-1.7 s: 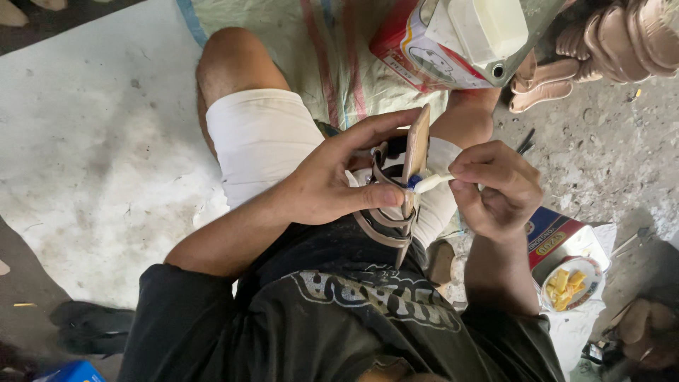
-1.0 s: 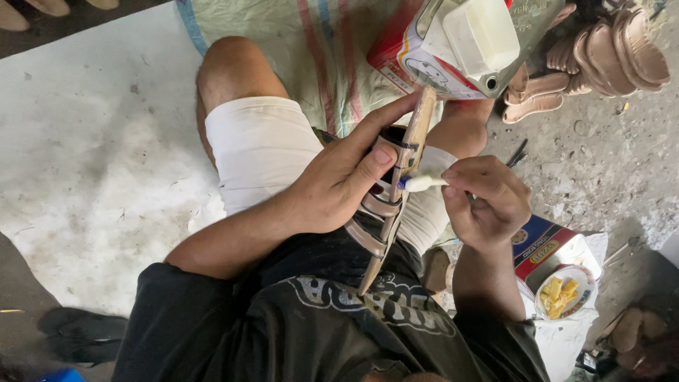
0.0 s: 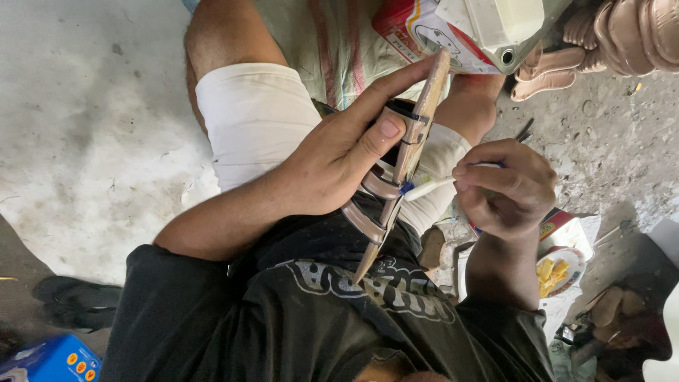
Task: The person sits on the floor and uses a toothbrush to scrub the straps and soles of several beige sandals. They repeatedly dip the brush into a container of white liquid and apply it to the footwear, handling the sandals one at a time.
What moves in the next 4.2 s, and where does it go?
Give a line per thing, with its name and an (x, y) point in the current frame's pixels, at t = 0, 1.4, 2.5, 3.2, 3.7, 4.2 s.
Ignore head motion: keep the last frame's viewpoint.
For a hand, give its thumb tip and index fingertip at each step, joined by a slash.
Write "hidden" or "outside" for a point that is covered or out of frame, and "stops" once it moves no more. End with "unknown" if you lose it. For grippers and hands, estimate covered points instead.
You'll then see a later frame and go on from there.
white and blue toothbrush: (448, 179) (536, 67) (431, 158) (435, 173) (429, 175) (424, 186)
beige strappy sandal: (395, 173) (356, 125) (380, 147) (378, 134) (386, 148) (368, 100)
left hand: (390, 126)/(419, 69) (350, 104)/(336, 50) (381, 138)/(366, 58) (374, 148)/(341, 54) (375, 169)/(360, 72) (351, 89)/(316, 15)
right hand: (456, 174)/(462, 171) (549, 77)/(549, 69) (436, 160)/(440, 154) (440, 177)/(446, 172) (437, 170)/(440, 165) (407, 202)/(405, 172)

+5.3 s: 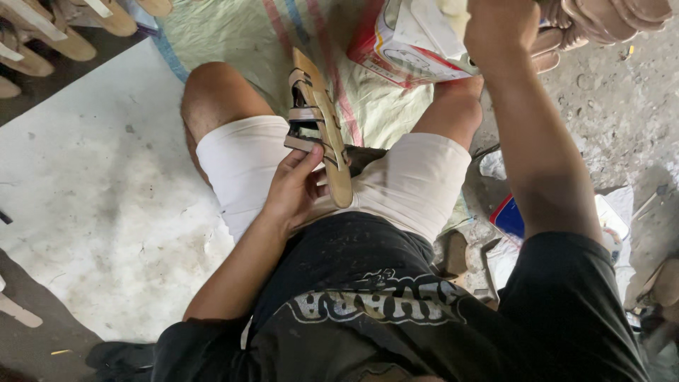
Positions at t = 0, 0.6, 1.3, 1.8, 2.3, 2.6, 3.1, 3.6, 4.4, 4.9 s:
white and blue toothbrush: hidden (408, 161) (406, 180) (411, 170) (407, 186) (402, 199) (429, 201) (443, 82) (495, 61) (377, 170)
beige strappy sandal: (318, 125) (342, 112) (334, 122) (349, 134) (338, 133) (332, 130) (355, 122) (364, 122) (346, 130) (335, 116)
left hand: (316, 149)/(330, 146) (338, 151)/(351, 144) (347, 161)/(357, 153) (357, 174)/(367, 168) (351, 173)/(360, 164) (344, 164)/(353, 152) (365, 175)/(368, 155) (367, 150)/(350, 122) (350, 158)/(338, 121) (346, 159)/(336, 154)

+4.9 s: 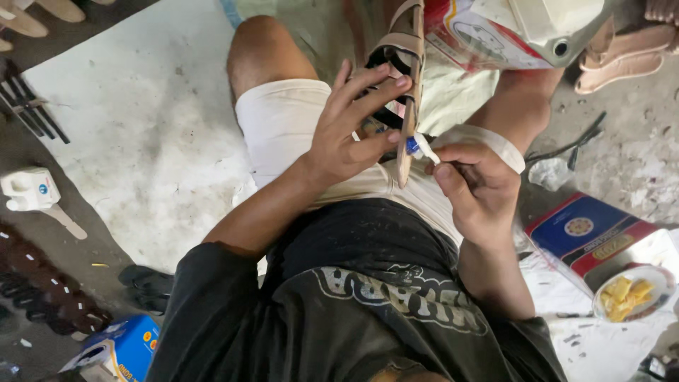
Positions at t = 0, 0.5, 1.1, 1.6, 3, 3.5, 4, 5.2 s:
white and blue toothbrush: (433, 158) (444, 169) (455, 169) (488, 125) (440, 180) (586, 98) hidden (457, 165)
beige strappy sandal: (401, 90) (412, 97) (420, 133) (419, 162) (403, 162) (390, 143) (402, 156) (408, 136)
left hand: (401, 139)/(394, 133) (409, 144)/(412, 123) (412, 170)/(425, 111) (415, 179)/(448, 119) (410, 141)/(430, 80) (373, 95)/(400, 84) (375, 124)/(404, 136) (403, 165)/(406, 81)
right hand: (445, 164)/(447, 151) (451, 172)/(460, 164) (462, 168)/(470, 161) (488, 138)/(500, 127) (444, 176)/(453, 172) (584, 118)/(580, 103) (604, 15)/(592, 4) (466, 169)/(468, 162)

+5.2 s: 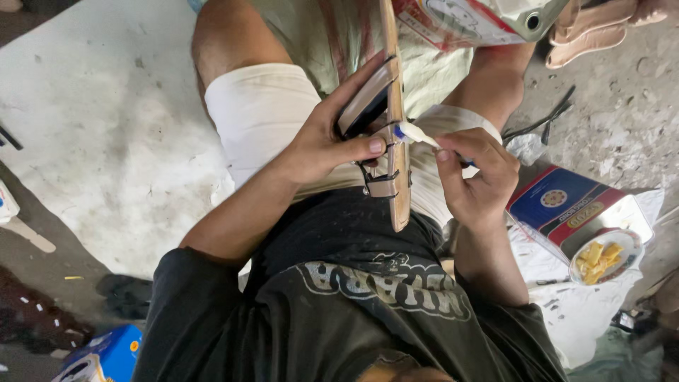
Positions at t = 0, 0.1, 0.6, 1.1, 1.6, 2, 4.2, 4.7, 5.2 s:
white and blue toothbrush: (435, 144) (437, 138) (430, 157) (428, 176) (497, 96) (389, 127) hidden (429, 158) outside
beige strappy sandal: (384, 117) (386, 114) (387, 115) (384, 108) (345, 136) (334, 130) hidden hidden hidden
beige strappy sandal: hidden hidden hidden hidden hidden hidden hidden (379, 46) (364, 101)
left hand: (381, 148)/(378, 60) (382, 146)/(382, 57) (382, 143)/(382, 55) (379, 135)/(378, 53) (325, 113)/(376, 83) (299, 77)/(349, 89) outside (345, 57)/outside (333, 78)/(338, 55)
right hand: (444, 148)/(446, 141) (444, 143)/(447, 135) (439, 158)/(441, 155) (437, 171)/(441, 168) (463, 114)/(486, 104) (380, 156)/(397, 110) unknown

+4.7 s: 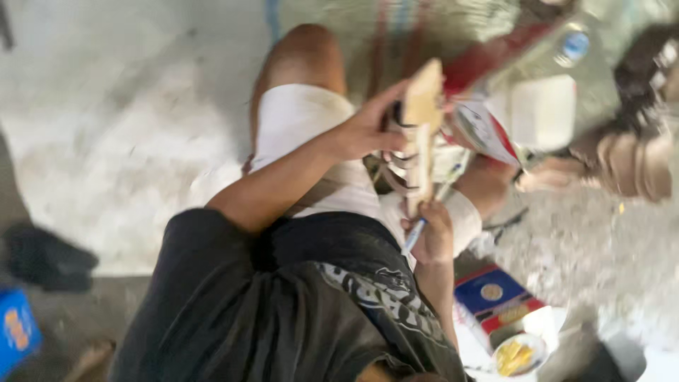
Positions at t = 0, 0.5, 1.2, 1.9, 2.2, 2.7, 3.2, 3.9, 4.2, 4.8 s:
white and blue toothbrush: (415, 235) (547, 137) (542, 188) (464, 205) (461, 207) (453, 215) (460, 215) (462, 223) (475, 217) (489, 209)
beige strappy sandal: (418, 138) (387, 171) (412, 143) (443, 146) (445, 151) (447, 172) (445, 201) (449, 203) (454, 206) (459, 212)
left hand: (404, 143)/(426, 72) (374, 145)/(381, 127) (408, 176)/(403, 115) (425, 197)/(437, 189) (424, 201)/(438, 194) (423, 219)/(448, 195) (425, 238)/(460, 192) (433, 245)/(462, 169) (451, 218)/(473, 157) (472, 194)/(491, 152)
right hand: (431, 207)/(425, 202) (548, 142)/(554, 131) (549, 197)/(549, 186) (466, 212)/(474, 207) (462, 215)/(471, 209) (456, 220)/(461, 214) (463, 219)/(468, 216) (464, 226)/(471, 221) (477, 220)/(485, 215) (486, 210)/(494, 207)

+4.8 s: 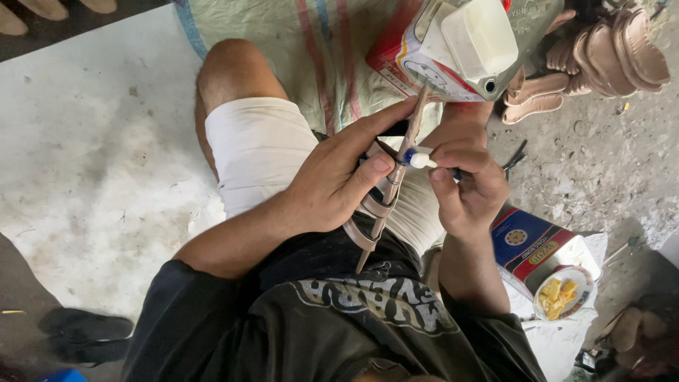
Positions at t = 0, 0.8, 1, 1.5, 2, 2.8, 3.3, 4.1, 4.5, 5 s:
white and blue toothbrush: (434, 164) (433, 179) (423, 194) (440, 141) (509, 61) (424, 165) (412, 186) (413, 182) (397, 195) (428, 181)
beige strappy sandal: (388, 183) (384, 184) (382, 181) (379, 194) (354, 183) (375, 159) (370, 163) (370, 170) (357, 155) (354, 141)
left hand: (389, 158)/(402, 101) (383, 153)/(397, 98) (384, 151)/(394, 97) (364, 130)/(386, 96) (331, 137)/(354, 131) (363, 145)/(355, 79) (366, 152)/(350, 87) (366, 159)/(354, 94) (339, 136)/(326, 73) (332, 135)/(326, 65)
right hand: (432, 167)/(439, 160) (439, 178)/(447, 176) (430, 190)/(435, 187) (437, 151)/(443, 146) (511, 69)/(512, 56) (429, 166)/(429, 155) (418, 183)/(420, 178) (421, 181)/(424, 174) (403, 196)/(403, 188) (404, 188)/(402, 173)

